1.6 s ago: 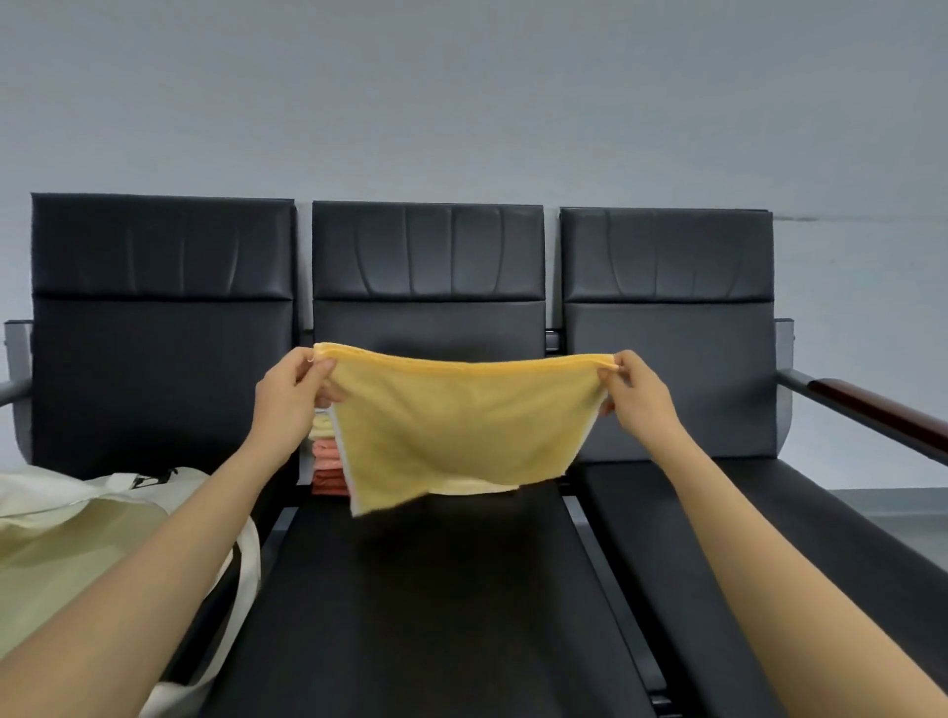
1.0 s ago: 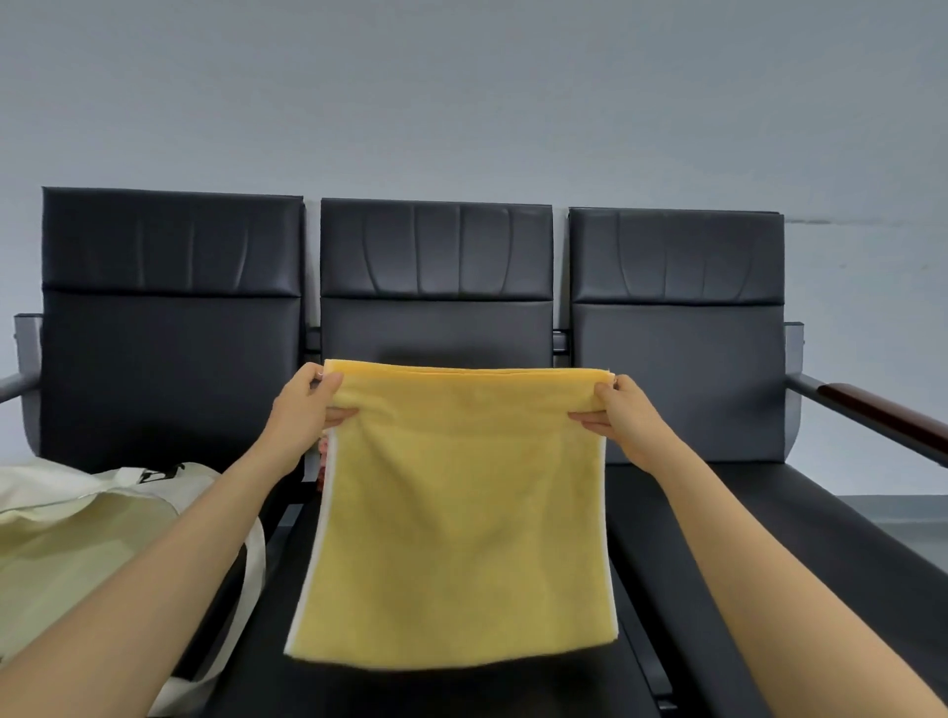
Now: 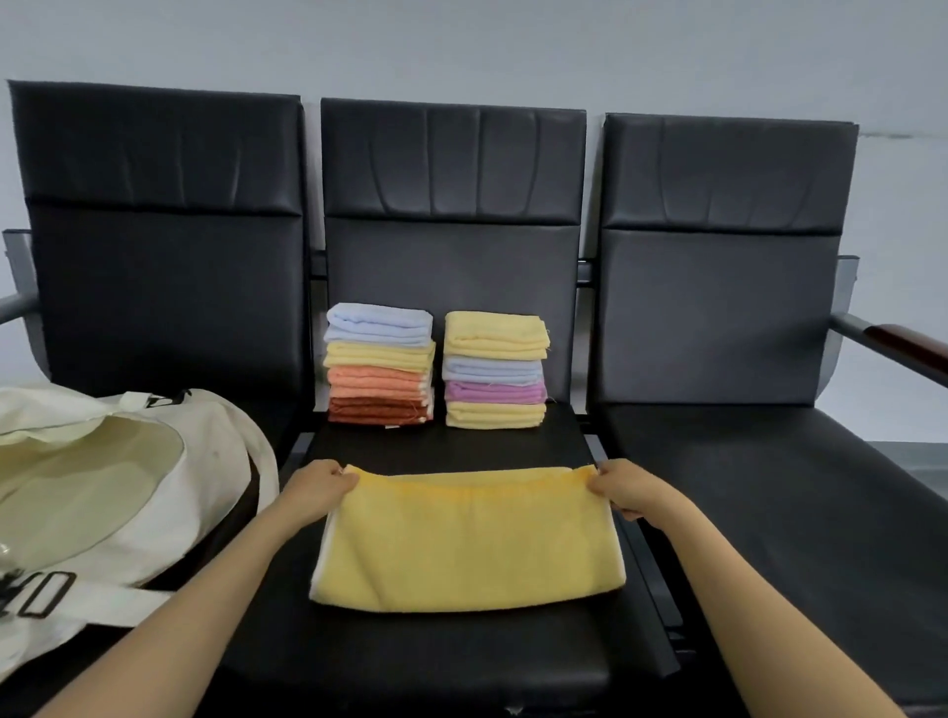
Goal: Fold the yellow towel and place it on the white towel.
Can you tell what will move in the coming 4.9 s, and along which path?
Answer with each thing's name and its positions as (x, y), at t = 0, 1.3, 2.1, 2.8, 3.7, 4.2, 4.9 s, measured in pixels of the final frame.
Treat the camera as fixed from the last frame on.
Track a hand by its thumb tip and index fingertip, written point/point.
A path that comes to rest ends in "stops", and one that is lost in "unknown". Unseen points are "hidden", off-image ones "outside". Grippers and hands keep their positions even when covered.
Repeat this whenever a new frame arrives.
yellow towel with white edge: (470, 539) (456, 511) (452, 497) (462, 534) (495, 530) (507, 523) (495, 523)
left hand: (357, 471)/(351, 484) (374, 493)/(322, 471) (386, 462)/(384, 420) (484, 487)/(478, 443) (553, 513)/(548, 467) (497, 510)/(484, 476) (482, 523)/(464, 478)
right hand: (595, 483)/(593, 489) (555, 491)/(567, 464) (441, 533)/(434, 496) (501, 549)/(490, 506) (548, 499)/(531, 515) (544, 492)/(543, 448) (509, 498)/(517, 469)

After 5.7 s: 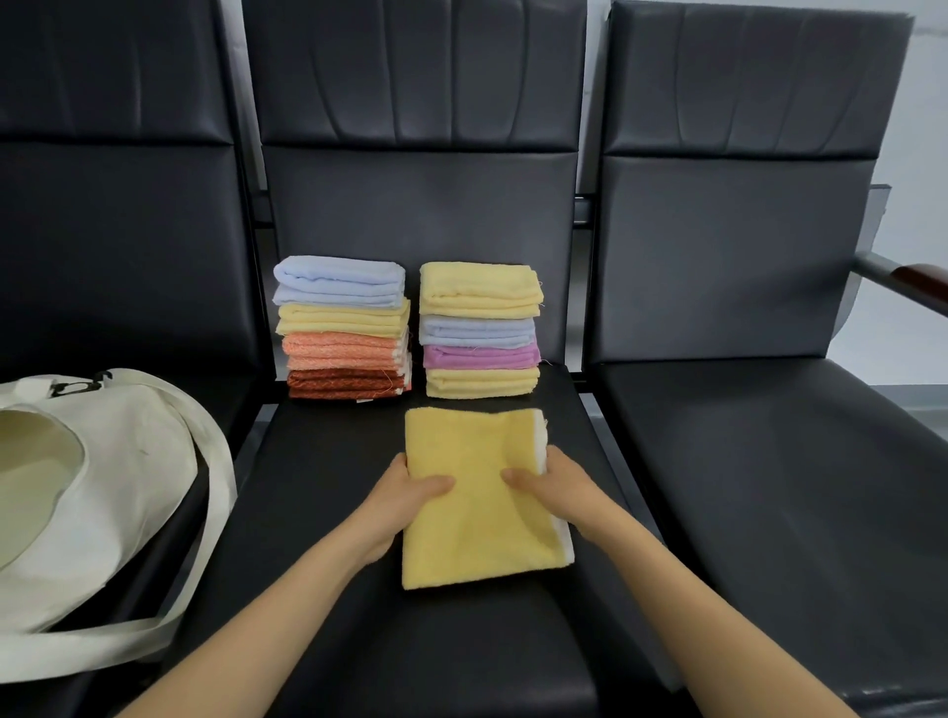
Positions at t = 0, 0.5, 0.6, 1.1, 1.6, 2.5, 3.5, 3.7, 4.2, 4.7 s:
yellow towel with white edge: (481, 496) (478, 459) (480, 460) (478, 436) (474, 444) (472, 429) (478, 444) (474, 439) (477, 412) (475, 245)
left hand: (459, 482)/(434, 462) (436, 471)/(441, 413) (441, 480)/(439, 409) (442, 470)/(431, 385) (436, 475)/(432, 427) (447, 443)/(439, 423) (439, 415)/(449, 416) (424, 404)/(428, 407) (420, 377)/(421, 388) (427, 239)/(414, 242)
right hand: (499, 468)/(524, 457) (513, 470)/(502, 423) (511, 496)/(501, 427) (513, 468)/(523, 405) (511, 458)/(523, 422) (512, 426)/(511, 408) (527, 396)/(534, 402) (531, 389)/(527, 390) (537, 369)/(535, 383) (534, 243)/(536, 238)

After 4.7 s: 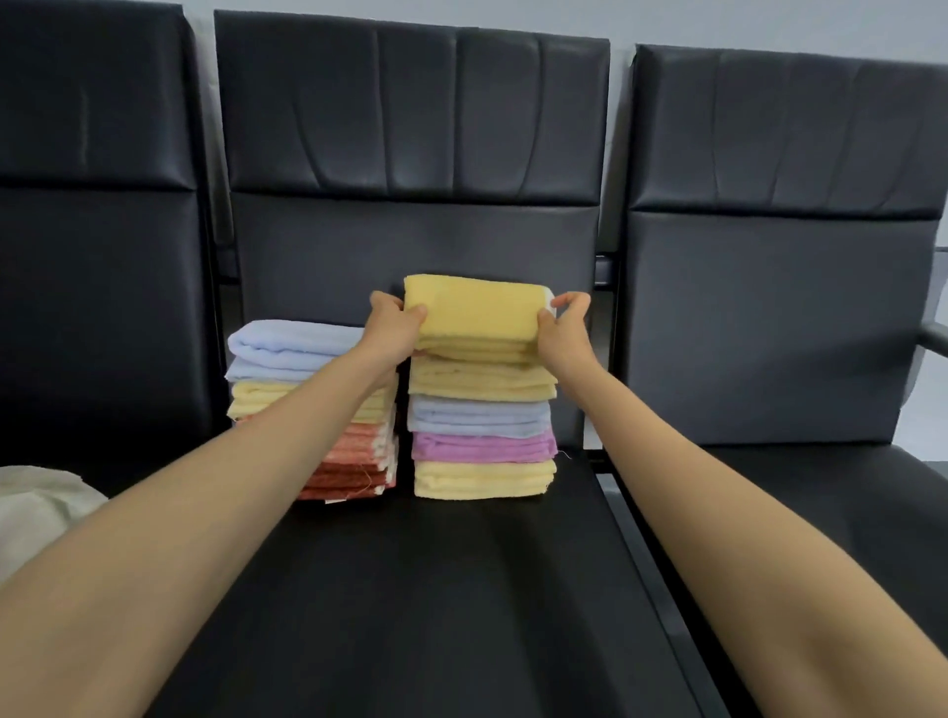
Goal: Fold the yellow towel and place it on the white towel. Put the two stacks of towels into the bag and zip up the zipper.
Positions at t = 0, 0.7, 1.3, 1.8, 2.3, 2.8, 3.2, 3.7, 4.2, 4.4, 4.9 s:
yellow towel with white edge: (478, 314) (480, 325) (482, 330) (482, 330) (482, 330) (482, 330) (479, 326) (491, 336) (512, 331) (518, 322) (494, 263)
pale yellow and blue towel stack: (481, 398) (481, 398) (481, 398) (481, 398) (481, 398) (481, 398) (481, 398) (483, 407) (496, 403) (506, 399) (503, 456)
left hand: (420, 305)/(404, 308) (450, 361)/(446, 320) (448, 408)/(458, 373) outside outside (444, 443)/(422, 421) (437, 293)/(417, 328) (473, 326)/(462, 358) (506, 321)/(494, 357) (505, 320)/(481, 347) (426, 295)/(438, 347)
right hand: (551, 313)/(553, 307) (523, 369)/(516, 347) (550, 400)/(535, 357) outside/(601, 676) outside/(566, 676) (508, 446)/(517, 400) (518, 348)/(529, 326) (537, 364)/(536, 364) (551, 379)/(551, 374) (561, 370)/(559, 366) (572, 460)/(491, 488)

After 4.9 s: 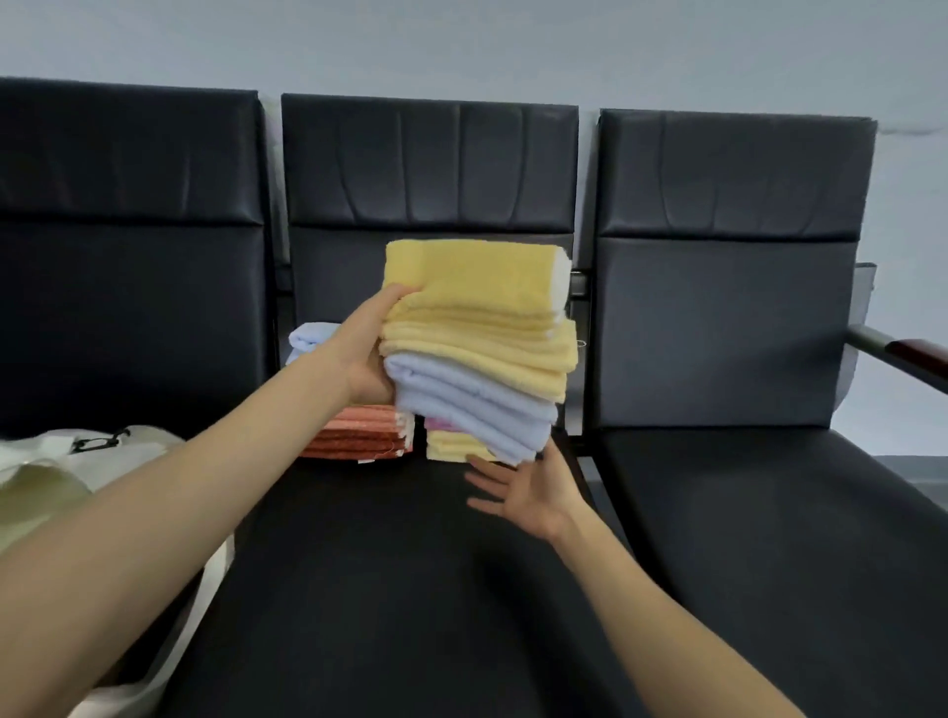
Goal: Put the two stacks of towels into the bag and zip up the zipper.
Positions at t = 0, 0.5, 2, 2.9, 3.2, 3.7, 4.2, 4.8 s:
yellow towel with white edge: (476, 280) (330, 471) (8, 482) (15, 488) (31, 486) (30, 486) (31, 464) (33, 452)
pale yellow and blue towel stack: (474, 382) (327, 569) (14, 563) (42, 564) outside (71, 546) (83, 515) (71, 493)
cream duffel bag: (67, 489) (67, 489) (67, 489) outside outside outside outside outside
left hand: (435, 299)/(442, 330) (290, 487)/(311, 499) outside (19, 483)/outside (93, 488)/(58, 468) (37, 504)/outside (53, 456)/(46, 474) (47, 469)/(50, 495)
right hand: (537, 417)/(482, 440) (397, 462)/(371, 512) (31, 507)/(136, 480) (143, 453)/(139, 435) (131, 420)/(139, 436) (148, 454)/(126, 427) (139, 425)/(112, 413) (114, 443)/(133, 408)

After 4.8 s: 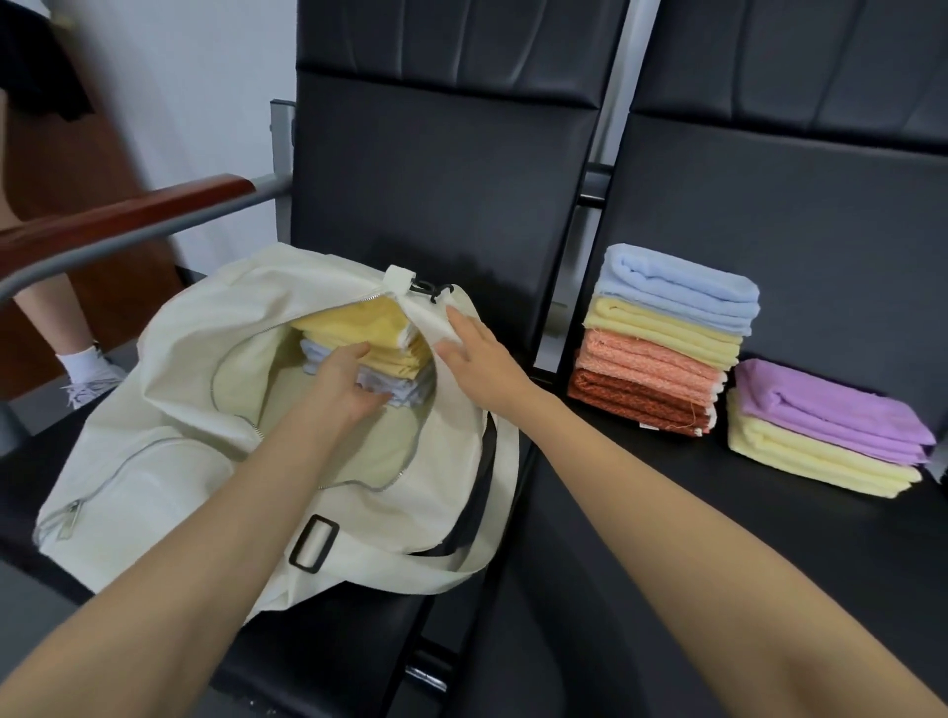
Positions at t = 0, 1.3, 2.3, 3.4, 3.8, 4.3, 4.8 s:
pale yellow and blue towel stack: (379, 373) hidden hidden hidden (360, 366) (360, 366) hidden
light blue folded towel: (678, 289) (707, 290) (870, 265) (853, 422) (878, 506) (836, 518) (625, 375)
purple and yellow towel stack: (827, 428) (827, 428) (827, 428) (838, 477) (871, 580) (786, 623) (590, 482)
cream duffel bag: (274, 429) (308, 405) stops
left hand: (373, 347)/(361, 369) (663, 239)/(625, 225) (872, 212)/(841, 202) (823, 399)/(764, 407) (844, 488)/(815, 508) (773, 476)/(777, 495) (561, 349)/(559, 362)
right hand: (440, 339)/(450, 304) (747, 284)/(739, 273) (872, 277)/(827, 286) (898, 431)/(874, 451) (921, 517)/(887, 539) (920, 529)/(778, 527) (786, 407)/(633, 429)

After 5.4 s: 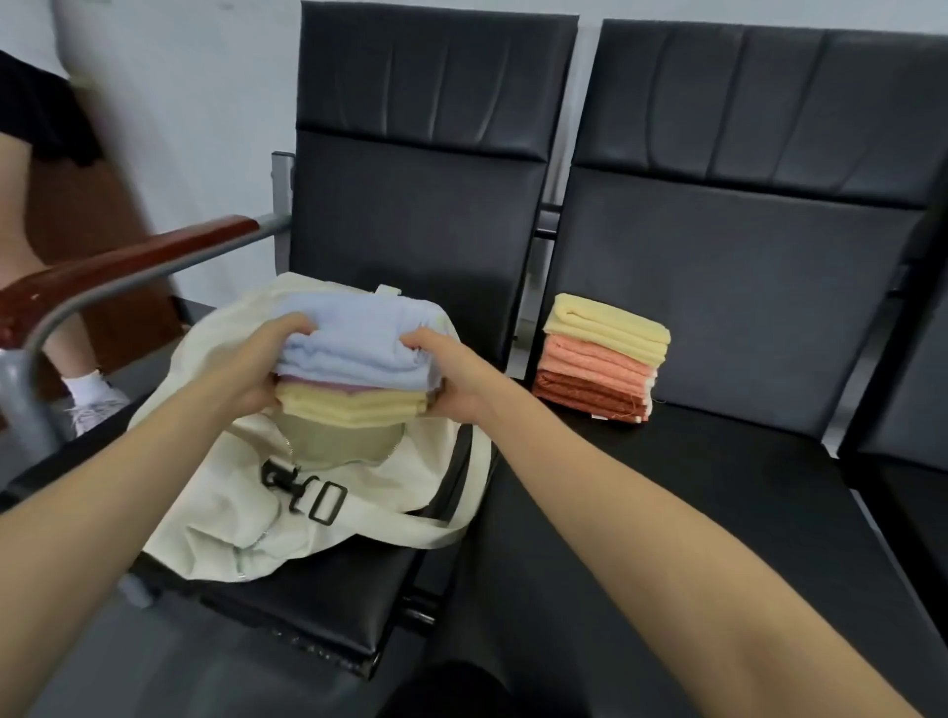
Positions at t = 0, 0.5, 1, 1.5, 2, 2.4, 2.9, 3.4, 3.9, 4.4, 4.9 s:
light blue folded towel: (357, 338) (343, 374) (325, 369) (329, 369) (306, 360) (300, 361) (307, 360) (319, 353) (305, 365) stops
purple and yellow towel stack: (353, 403) (327, 428) (316, 428) (319, 427) (306, 419) (300, 418) (297, 417) (305, 419) (288, 422) stops
cream duffel bag: (289, 452) (289, 452) (282, 463) (291, 452) (294, 454) (295, 449) (292, 449) (294, 447) (289, 429) stops
left hand: (317, 335)/(299, 344) (313, 353)/(311, 370) (262, 408)/(237, 378) (201, 378)/(171, 357) (223, 369)/(188, 346) (213, 375)/(187, 348) (196, 375)/(176, 344) (208, 373)/(197, 355) (383, 366)/(379, 350) (587, 352)/(565, 339) (588, 322)/(576, 348)
right hand: (398, 349)/(399, 350) (367, 394)/(371, 398) (340, 376)/(356, 395) (332, 378)/(383, 389) (315, 357)/(342, 389) (344, 400)/(322, 343) (347, 411)/(327, 365) (305, 396)/(280, 355) (432, 349)/(423, 338) (646, 351)/(658, 337) (643, 336)/(629, 372)

